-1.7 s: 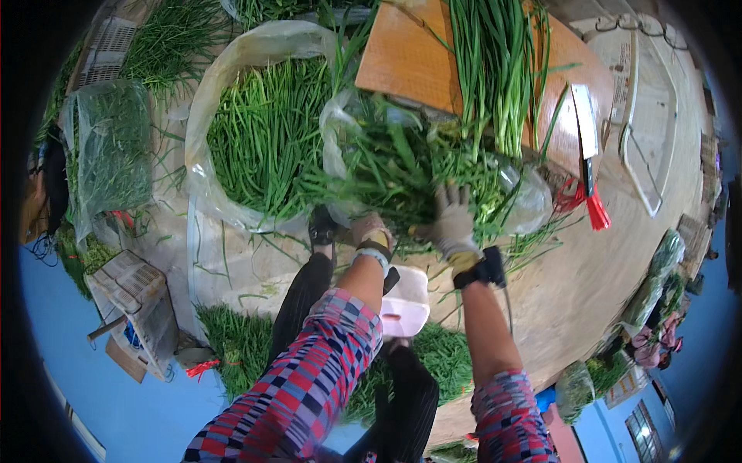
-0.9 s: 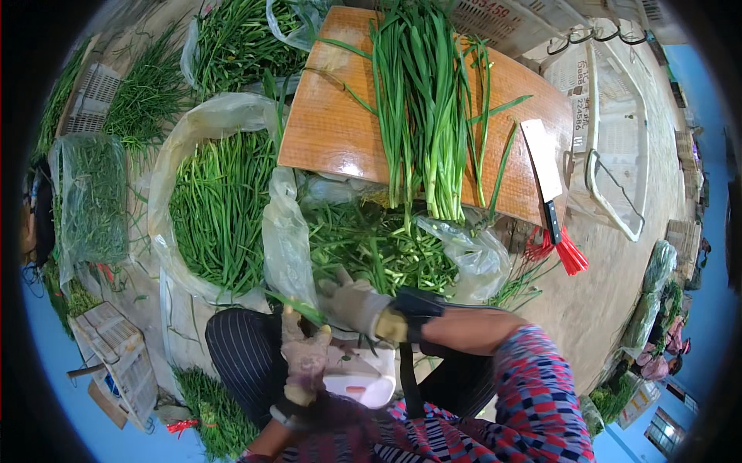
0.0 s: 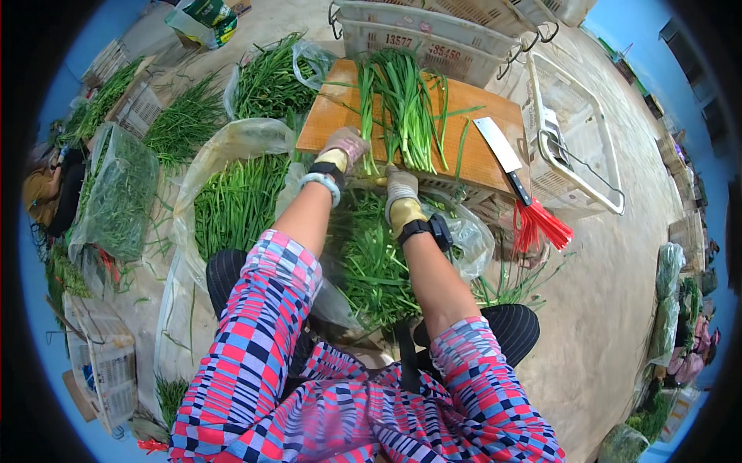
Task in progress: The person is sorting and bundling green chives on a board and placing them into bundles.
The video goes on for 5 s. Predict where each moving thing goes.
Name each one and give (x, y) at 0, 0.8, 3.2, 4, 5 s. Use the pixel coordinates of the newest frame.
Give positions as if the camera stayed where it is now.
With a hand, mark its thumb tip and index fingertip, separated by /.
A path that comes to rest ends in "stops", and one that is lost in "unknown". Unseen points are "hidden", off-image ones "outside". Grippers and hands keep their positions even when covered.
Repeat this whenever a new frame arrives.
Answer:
small bunch of green chives: (400, 106) (401, 107) (449, 123) (411, 115) (411, 115)
few loose chive stalks: hidden hidden hidden (319, 138) (417, 77)
left hand: (364, 144)/(358, 139) (368, 152)/(374, 146) (284, 154)/(283, 131) (226, 226)/(208, 221) (304, 150)/(306, 130)
right hand: (388, 160)/(381, 176) (428, 140)/(454, 142) (448, 138)/(467, 123) (308, 180)/(308, 178) (420, 120)/(418, 133)

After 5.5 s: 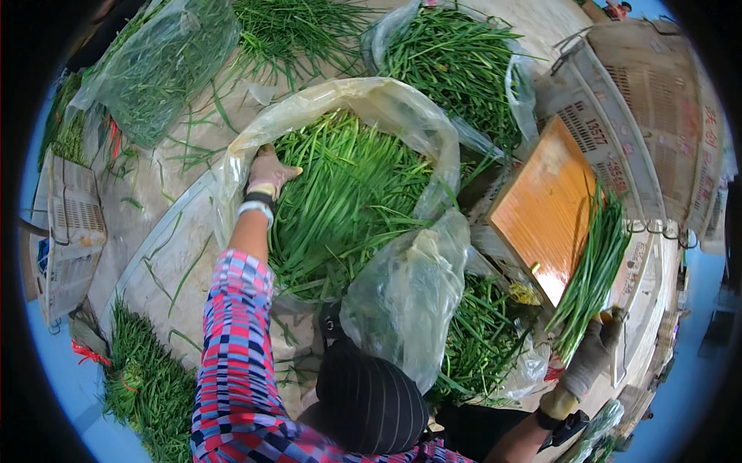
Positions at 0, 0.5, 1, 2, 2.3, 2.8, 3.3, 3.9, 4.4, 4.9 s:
large bunch of green chives: (342, 197) (345, 192) (360, 198) (334, 192) (342, 196) (333, 186) (297, 186) (321, 183) (346, 180) (342, 201)
left hand: (298, 168)/(267, 136) (308, 173)/(289, 138) (323, 183)/(310, 152) (332, 169)/(309, 137) (352, 175)/(339, 134) (331, 168)/(322, 126) (310, 168)/(283, 137) (306, 174)/(288, 143) (363, 213)/(346, 157) (290, 157)/(263, 139)
right hand: (583, 314)/(601, 302) (421, 168)/(430, 171) (361, 173)/(377, 177) (413, 156)/(413, 158) (382, 164)/(410, 157) (363, 158)/(373, 146) (300, 158)/(317, 143) (405, 156)/(412, 145) (371, 171)/(375, 152) (386, 182)/(393, 166)

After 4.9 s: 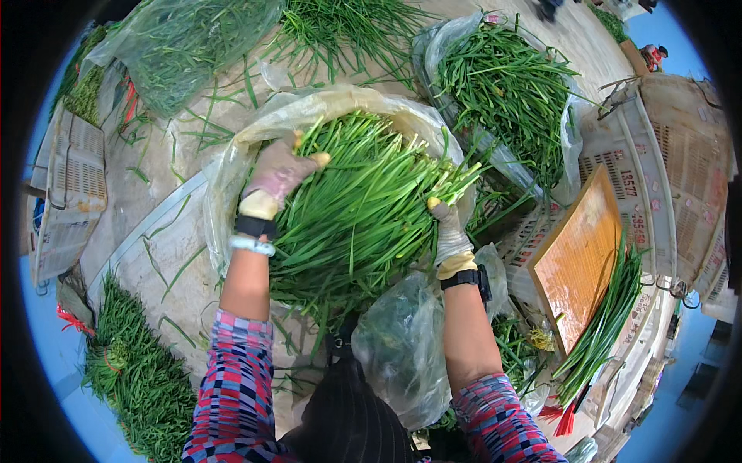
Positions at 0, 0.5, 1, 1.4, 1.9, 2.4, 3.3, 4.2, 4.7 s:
large bunch of green chives: (377, 214) (400, 211) (364, 224) (295, 252) outside hidden (572, 269) (567, 259) (554, 260)
left hand: (327, 156)/(297, 129) (419, 162)/(387, 159) (361, 256)/(359, 178) (285, 284)/(267, 217) unknown
right hand: (424, 199)/(432, 182) (436, 178)/(438, 179) (373, 236)/(396, 180) (275, 305)/(319, 198) unknown

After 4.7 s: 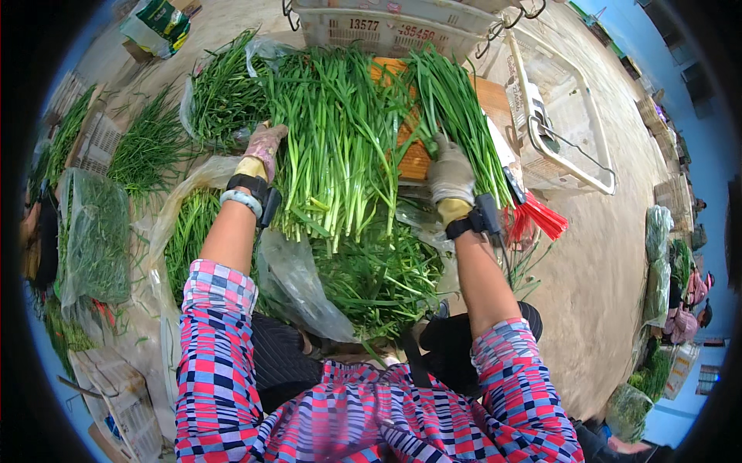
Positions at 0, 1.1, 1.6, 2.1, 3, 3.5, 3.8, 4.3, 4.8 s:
large bunch of green chives: (333, 139) (347, 94) (359, 78) (332, 94) (220, 152) (211, 158) (206, 150) (194, 157) (207, 180)
left hand: (273, 136)/(268, 128) (334, 15)/(356, 7) (381, 48)/(372, 0) (360, 13)/outside (100, 112)/(116, 101) (86, 133)/(100, 117) (94, 119)/(100, 102) (73, 144)/(88, 93) (75, 164)/(89, 78)
right hand: (432, 157)/(435, 140) (354, 28)/(351, 19) (339, 66)/(350, 22) (307, 76)/(319, 22) (416, 244)/(426, 219) (420, 239)/(424, 225) (357, 197)/(375, 176) (398, 250)/(406, 239) (347, 176)/(348, 169)

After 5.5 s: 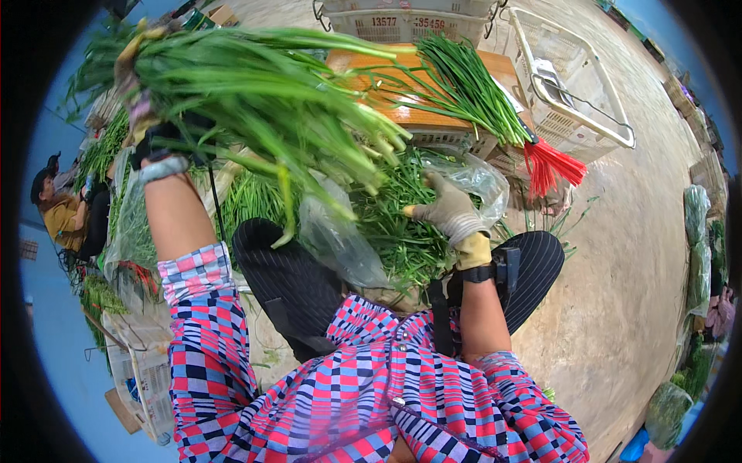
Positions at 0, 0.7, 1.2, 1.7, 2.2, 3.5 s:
large bunch of green chives: (249, 98) (297, 70) (275, 81) (274, 75) (302, 63) (296, 56)
left hand: (129, 47)/(147, 22) (197, 19)/(200, 3) (203, 42)/(195, 33) (170, 53)/(175, 45) (198, 23)/(204, 12) (180, 5)/(177, 2)
right hand: (411, 206)/(427, 176) (393, 122)/(400, 112) (427, 205)/(442, 178) (441, 145)/(436, 145) (370, 136)/(371, 126) (392, 146)/(390, 144)

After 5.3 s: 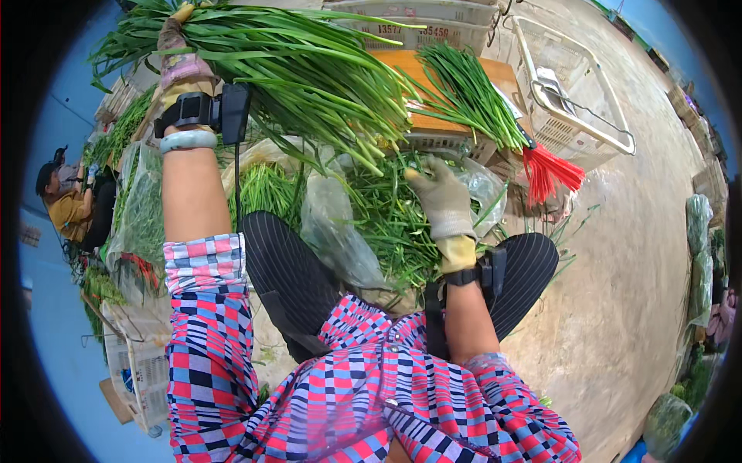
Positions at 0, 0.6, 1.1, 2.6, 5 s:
large bunch of green chives: (284, 67) (232, 84) (235, 151) (236, 174) (290, 47)
left hand: (175, 20)/(189, 7) (132, 59)/(160, 2) (97, 90)/(91, 90) (71, 117)/(55, 141) (175, 14)/outside
right hand: (411, 171)/(429, 157) (430, 194)/(443, 182) (364, 215)/(379, 160) (432, 163)/(436, 160) (376, 115)/(382, 102)

